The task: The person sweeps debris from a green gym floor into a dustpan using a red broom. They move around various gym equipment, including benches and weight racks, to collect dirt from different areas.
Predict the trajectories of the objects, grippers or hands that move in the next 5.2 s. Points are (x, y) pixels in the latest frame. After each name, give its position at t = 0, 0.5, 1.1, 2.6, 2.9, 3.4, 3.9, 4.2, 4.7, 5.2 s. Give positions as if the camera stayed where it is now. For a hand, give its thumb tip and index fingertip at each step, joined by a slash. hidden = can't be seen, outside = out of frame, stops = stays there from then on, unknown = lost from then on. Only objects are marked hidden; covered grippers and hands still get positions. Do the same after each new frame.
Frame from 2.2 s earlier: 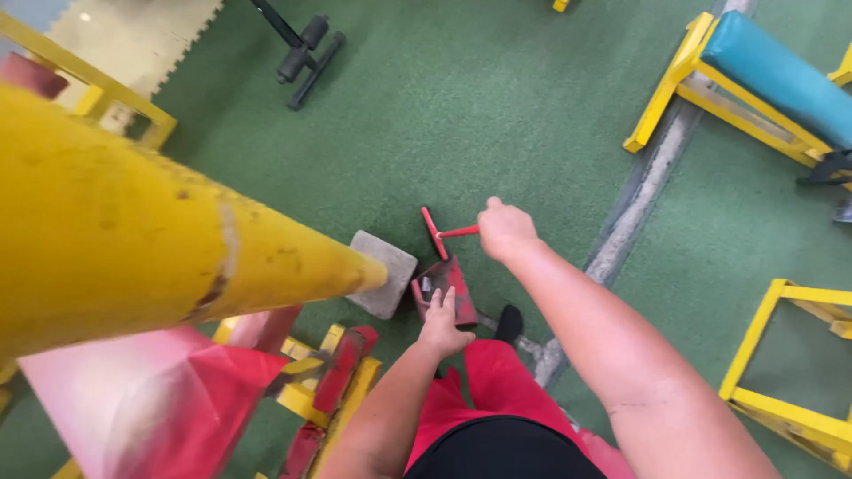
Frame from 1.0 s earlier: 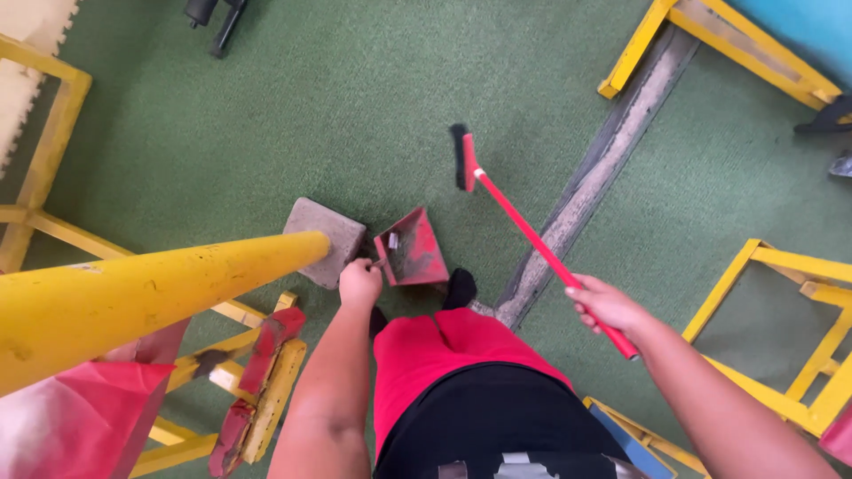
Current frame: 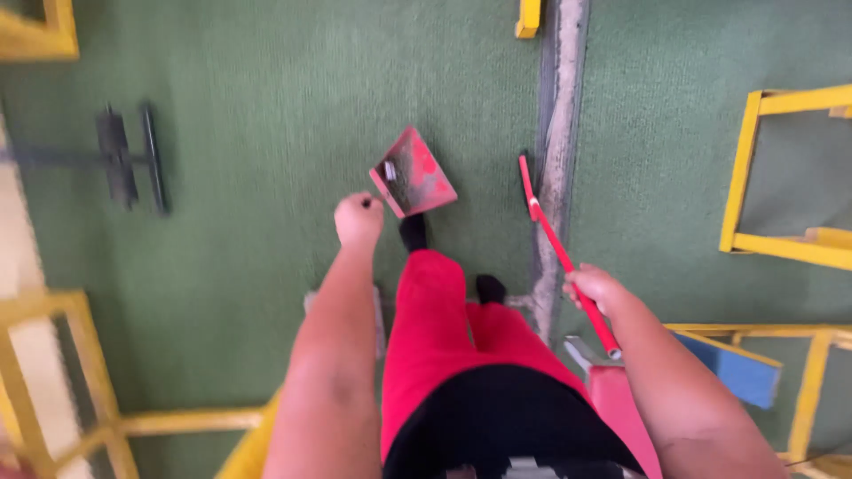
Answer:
red broom with black bristles: (552, 239) (583, 195) (480, 192) (617, 57) (473, 71) (536, 54) (477, 56) (504, 68) outside outside
red long-handled dustpan: (411, 174) (409, 125) (413, 122) (424, 25) (401, 13) (394, 11) (393, 8) (393, 6) outside outside
left hand: (376, 201)/(373, 199) (392, 171)/(385, 162) (401, 172)/(391, 164) (379, 65)/(377, 66) (378, 59)/(375, 59) (380, 49)/(371, 49) (389, 47)/(379, 48) (381, 45)/(375, 45) (357, 2)/(355, 6) outside
right hand: (568, 275)/(572, 269) (579, 237)/(587, 230) (491, 238)/(501, 223) (659, 109)/(663, 126) (471, 143)/(481, 146) (530, 117)/(548, 121) (500, 139)/(521, 128) (481, 142)/(495, 142) (476, 88)/(496, 69) outside

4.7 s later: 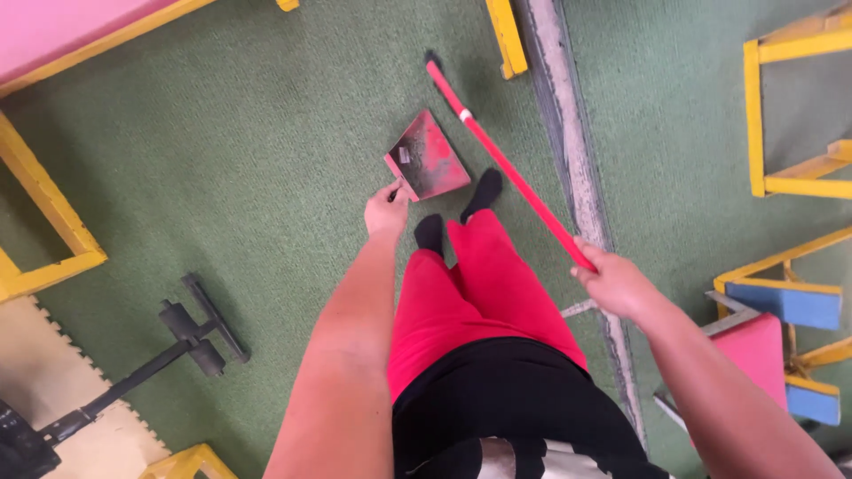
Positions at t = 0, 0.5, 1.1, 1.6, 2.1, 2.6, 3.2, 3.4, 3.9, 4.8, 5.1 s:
red broom with black bristles: (510, 170) (523, 60) (528, 70) (524, 59) (439, 110) (453, 108) (448, 101) (470, 73) (441, 101) (427, 18) outside
red long-handled dustpan: (426, 160) (410, 103) (411, 88) (394, 90) (361, 76) (360, 76) (362, 77) (363, 77) (356, 80) (335, 51) outside
left hand: (405, 188)/(399, 184) (402, 156)/(394, 154) (406, 128)/(399, 133) (368, 131)/(364, 132) (360, 122)/(357, 126) (360, 117)/(353, 123) (369, 120)/(357, 122) (369, 120)/(355, 121) (368, 118)/(355, 119) (312, 78)/(310, 82) (298, 47)/(293, 51)
right hand: (575, 270)/(578, 236) (560, 140)/(569, 111) (574, 154)/(576, 120) (600, 133)/(600, 105) (509, 194)/(517, 167) (491, 192)/(502, 165) (503, 175)/(511, 151) (530, 156)/(538, 134) (518, 169)/(520, 149) (507, 116)/(505, 91) outside

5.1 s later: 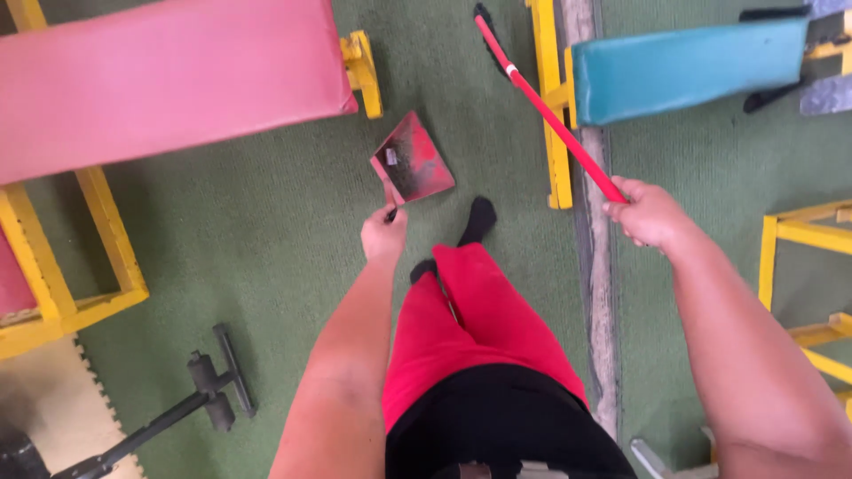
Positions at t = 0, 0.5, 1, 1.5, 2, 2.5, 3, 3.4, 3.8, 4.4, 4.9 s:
red broom with black bristles: (554, 122) (508, 153) (562, 104) (510, 135) (454, 194) (490, 155) (465, 219) (530, 30) outside outside outside
red long-handled dustpan: (410, 161) (409, 126) (417, 135) (403, 153) (363, 215) (358, 220) (361, 212) (397, 140) (427, 62) (423, 38) (420, 28)
left hand: (401, 209)/(393, 206) (411, 165)/(399, 166) (410, 179)/(400, 180) (376, 217)/(371, 217) (358, 257)/(353, 255) (364, 261)/(355, 262) (366, 255)/(365, 257) (395, 197)/(397, 197) (416, 116)/(421, 123) (425, 62)/(423, 81) (436, 64)/(434, 78)
right hand: (604, 208)/(608, 181) (575, 215)/(570, 182) (600, 185)/(604, 170) (619, 200)/(611, 177) (526, 245)/(513, 220) (568, 213)/(565, 183) (565, 266)/(563, 236) (626, 111)/(630, 76) outside outside outside

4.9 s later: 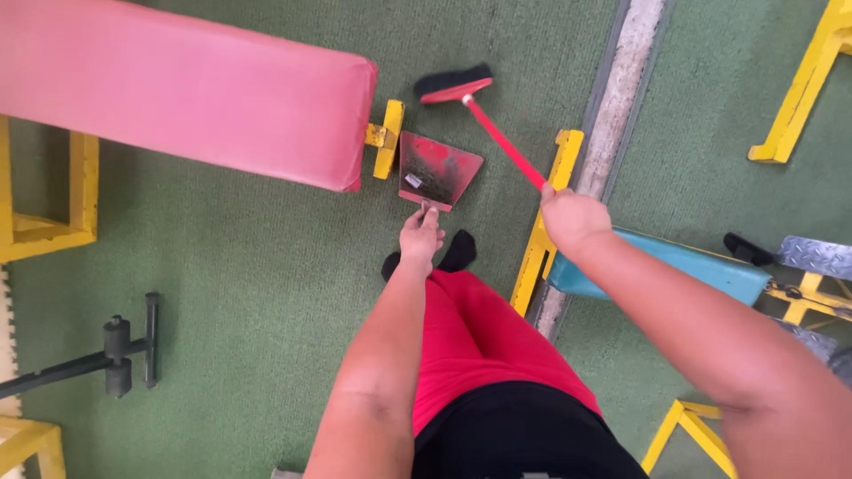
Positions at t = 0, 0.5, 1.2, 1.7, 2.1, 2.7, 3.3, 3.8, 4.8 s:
red broom with black bristles: (501, 138) (530, 119) (552, 128) (547, 185) (667, 130) (611, 91) (597, 53) (615, 16) outside
red long-handled dustpan: (435, 172) (433, 174) (439, 171) (451, 164) (509, 117) (507, 20) outside outside outside
left hand: (434, 211)/(430, 213) (431, 207)/(427, 207) (432, 202)/(433, 201) (454, 199)/(455, 205) (477, 139)/(475, 143) (465, 42)/(465, 46) (445, 24)/(440, 24) (457, 15)/(444, 12) outside
right hand: (550, 202)/(556, 192) (590, 183)/(591, 185) (597, 207)/(597, 196) (630, 287)/(638, 262) (699, 246)/(713, 229) (614, 157)/(627, 145) (577, 111)/(590, 116) (600, 94)/(615, 93) outside

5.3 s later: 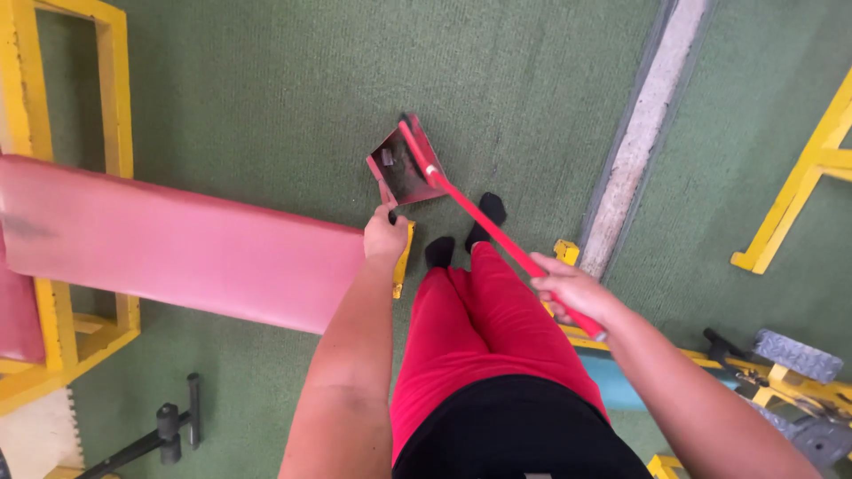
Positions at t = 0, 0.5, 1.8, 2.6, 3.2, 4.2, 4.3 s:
red broom with black bristles: (482, 220) (519, 167) (433, 83) (357, 74) outside outside outside
red long-handled dustpan: (405, 164) (406, 160) (307, 85) (284, 83) (262, 98) (277, 94) (275, 95)
left hand: (401, 217)/(390, 206) (408, 217)/(387, 208) (321, 140)/(310, 142) (323, 128)/(310, 127) (290, 155)/(292, 159) (325, 125)/(328, 135) (324, 118)/(325, 133)
right hand: (537, 285)/(533, 254) (535, 251)/(545, 213) (460, 160)/(472, 124) (412, 125)/(412, 92) outside outside outside

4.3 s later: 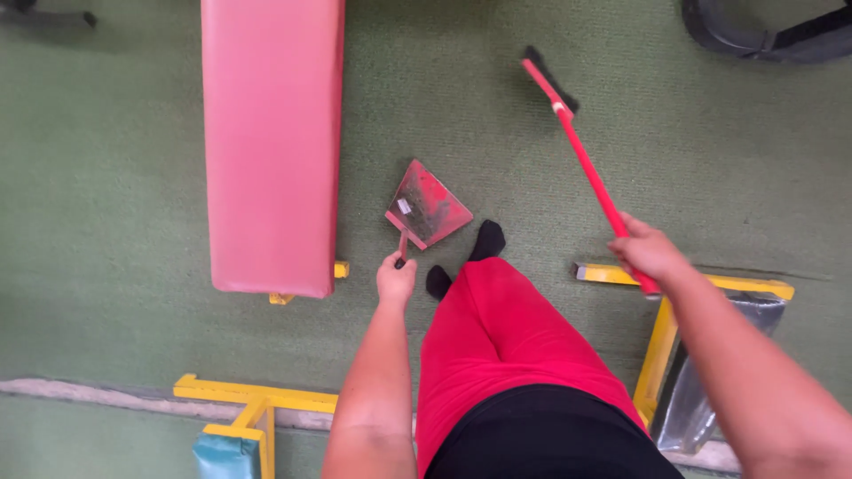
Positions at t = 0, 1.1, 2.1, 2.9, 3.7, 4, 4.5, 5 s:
red broom with black bristles: (588, 166) (449, 279) (350, 204) (375, 205) (395, 252) (419, 309) (398, 306) (420, 251)
red long-handled dustpan: (426, 206) (376, 264) (366, 275) (380, 300) (380, 323) (375, 325) (379, 325) (385, 327)
left hand: (412, 261)/(400, 254) (382, 319)/(370, 309) (393, 331)/(387, 328) (407, 346)/(402, 344) (403, 338)/(404, 339) (407, 338)/(398, 341) (411, 341)/(403, 340) (416, 349)/(408, 347)
right hand: (612, 246)/(619, 210) (506, 341)/(503, 304) (403, 218)/(391, 194) (448, 217)/(424, 183) (454, 265)/(425, 239) (490, 314)/(463, 289) (467, 313)/(439, 295) (497, 272)/(469, 240)

